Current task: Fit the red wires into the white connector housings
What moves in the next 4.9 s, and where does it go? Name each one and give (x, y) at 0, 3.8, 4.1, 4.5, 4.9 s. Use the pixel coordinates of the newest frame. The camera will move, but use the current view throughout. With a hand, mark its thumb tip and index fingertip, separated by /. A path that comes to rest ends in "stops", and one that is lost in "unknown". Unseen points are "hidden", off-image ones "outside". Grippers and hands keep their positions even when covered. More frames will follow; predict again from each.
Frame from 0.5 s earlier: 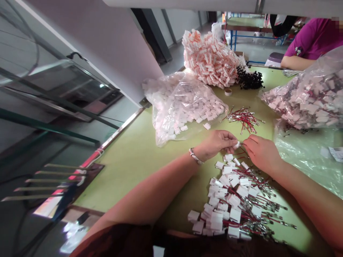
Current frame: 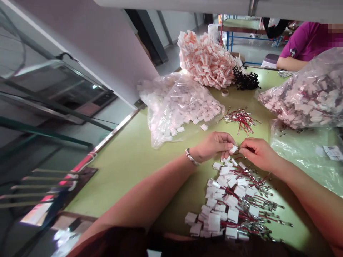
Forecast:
left hand: (238, 147)/(235, 147) (237, 127)/(239, 130) (221, 133)/(223, 133) (238, 131)/(240, 134) (246, 125)/(247, 126)

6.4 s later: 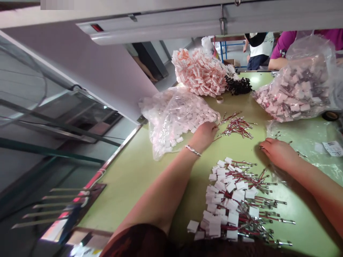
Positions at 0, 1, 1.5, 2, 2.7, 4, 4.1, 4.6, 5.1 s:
red wire with metal terminals: (219, 125) (244, 141) (248, 147) (242, 147) (247, 150) stops
red wire with metal terminals: hidden hidden hidden hidden (238, 115) (252, 139) (248, 145) (250, 147) (250, 147)
small metal terminal: (260, 146) (251, 142) (251, 148) (250, 148) (256, 152) stops
left hand: (216, 130)/(218, 133) (246, 142)/(247, 149) (248, 148)/(245, 155) (235, 128)/(236, 129) (235, 118)/(236, 120) (251, 133)/(253, 133) (247, 127)/(250, 126) (247, 130)/(247, 133) (248, 126)/(249, 128)
right hand: (264, 148)/(263, 151) (253, 145)/(251, 147) (253, 149)/(253, 154) (254, 146)/(252, 148) (279, 136)/(275, 135) (257, 145)/(255, 149) (258, 144)/(256, 147) (281, 133)/(281, 137) (275, 131)/(273, 132)

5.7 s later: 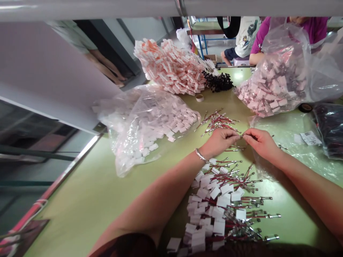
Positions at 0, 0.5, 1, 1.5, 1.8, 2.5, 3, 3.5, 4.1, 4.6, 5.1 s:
red wire with metal terminals: (238, 135) (233, 139) (233, 145) stops
red wire with metal terminals: hidden hidden hidden (215, 113) (232, 132) (240, 136) (232, 144) stops
red wire with metal terminals: hidden hidden hidden hidden hidden hidden hidden hidden (216, 109) (237, 130) (240, 135)
left hand: (239, 137)/(239, 141) (234, 132)/(234, 136) (232, 129)/(232, 131) (220, 116)/(219, 118) (240, 135)/(239, 138) (237, 138)/(238, 143) (237, 134)/(238, 135) (230, 129)/(232, 129) (219, 112)/(218, 111) (243, 135)/(241, 138) (242, 135)/(238, 142)
right hand: (244, 136)/(244, 141) (241, 141)/(243, 147) (268, 129)/(268, 132) (264, 132)/(265, 135) (252, 131)/(256, 132) (244, 136)/(244, 138) (253, 133)/(249, 134) (261, 135)/(262, 136) (264, 134)/(263, 135) (248, 133)/(246, 134) (246, 136)/(246, 139)

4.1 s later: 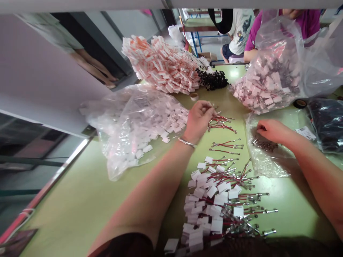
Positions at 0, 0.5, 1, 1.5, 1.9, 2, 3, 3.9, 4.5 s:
red wire with metal terminals: (211, 107) (233, 128) (236, 133) (225, 138) (225, 138) (225, 138) hidden hidden hidden
red wire with metal terminals: hidden hidden hidden hidden hidden (222, 121) (237, 137) (225, 144) hidden
left hand: (214, 111)/(213, 109) (238, 133)/(237, 136) (238, 133)/(234, 140) (231, 134)/(231, 137) (224, 125)/(222, 132) (224, 122)/(224, 128) (233, 141)/(233, 145) (218, 126)/(222, 122) (223, 122)/(224, 123)
right hand: (260, 131)/(260, 132) (244, 131)/(242, 131) (242, 133)/(242, 136) (257, 123)/(255, 127) (252, 139)/(251, 140) (251, 137)/(253, 139) (236, 136)/(244, 142) (256, 135)/(256, 137) (253, 127)/(252, 129)

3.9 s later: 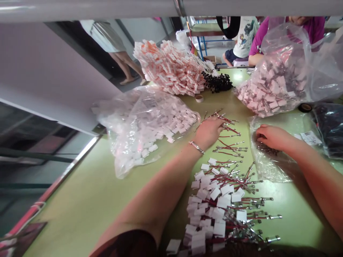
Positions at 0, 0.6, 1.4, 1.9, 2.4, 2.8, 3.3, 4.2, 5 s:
red wire with metal terminals: hidden (225, 122) (235, 132) (240, 138) (232, 137) (230, 139) (230, 139) hidden hidden
red wire with metal terminals: hidden hidden hidden hidden hidden hidden (222, 124) (240, 132) (241, 134)
left hand: (222, 127)/(226, 124) (227, 124)/(228, 125) (238, 132)/(239, 134) (235, 140)/(237, 143) (231, 139)/(230, 139) (226, 128)/(228, 127) (223, 125)/(223, 126) (236, 136)/(239, 136) (241, 137)/(241, 143)
right hand: (260, 138)/(259, 140) (257, 130)/(256, 132) (251, 130)/(251, 132) (245, 141)/(248, 144) (279, 112)/(276, 116) (273, 137)/(269, 137) (267, 133)/(266, 135) (247, 135)/(245, 136) (245, 135)/(244, 138)

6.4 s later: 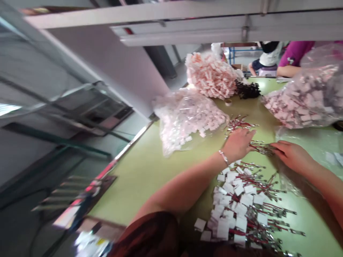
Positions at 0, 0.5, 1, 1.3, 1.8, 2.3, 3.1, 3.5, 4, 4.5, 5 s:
white connector housing: hidden (207, 132) (217, 135) (232, 147) (234, 149) (239, 155) (241, 153) hidden hidden hidden hidden
red wire with metal terminals: hidden hidden hidden (247, 147) (242, 152) (244, 156) (247, 154) hidden hidden hidden hidden
white connector housing: hidden hidden hidden hidden hidden hidden hidden (213, 126) (216, 137) (231, 144) (237, 150)
left hand: (255, 149)/(256, 133) (209, 134)/(202, 134) (216, 135)/(217, 138) (234, 145)/(234, 145) (234, 147)/(235, 147) (239, 151)/(239, 152) (241, 150)/(241, 151) (212, 130)/(216, 126) (217, 139)/(219, 137) (233, 142)/(235, 141) (238, 145)/(238, 148)
right hand: (275, 150)/(268, 148) (268, 157)/(264, 157) (255, 155)/(255, 157) (253, 149)/(252, 150) (248, 153)/(247, 156) (244, 158)/(244, 162) (245, 156)/(247, 162) (251, 149)/(248, 152) (251, 148)/(252, 151) (245, 153)/(246, 157) (249, 152)/(249, 157)

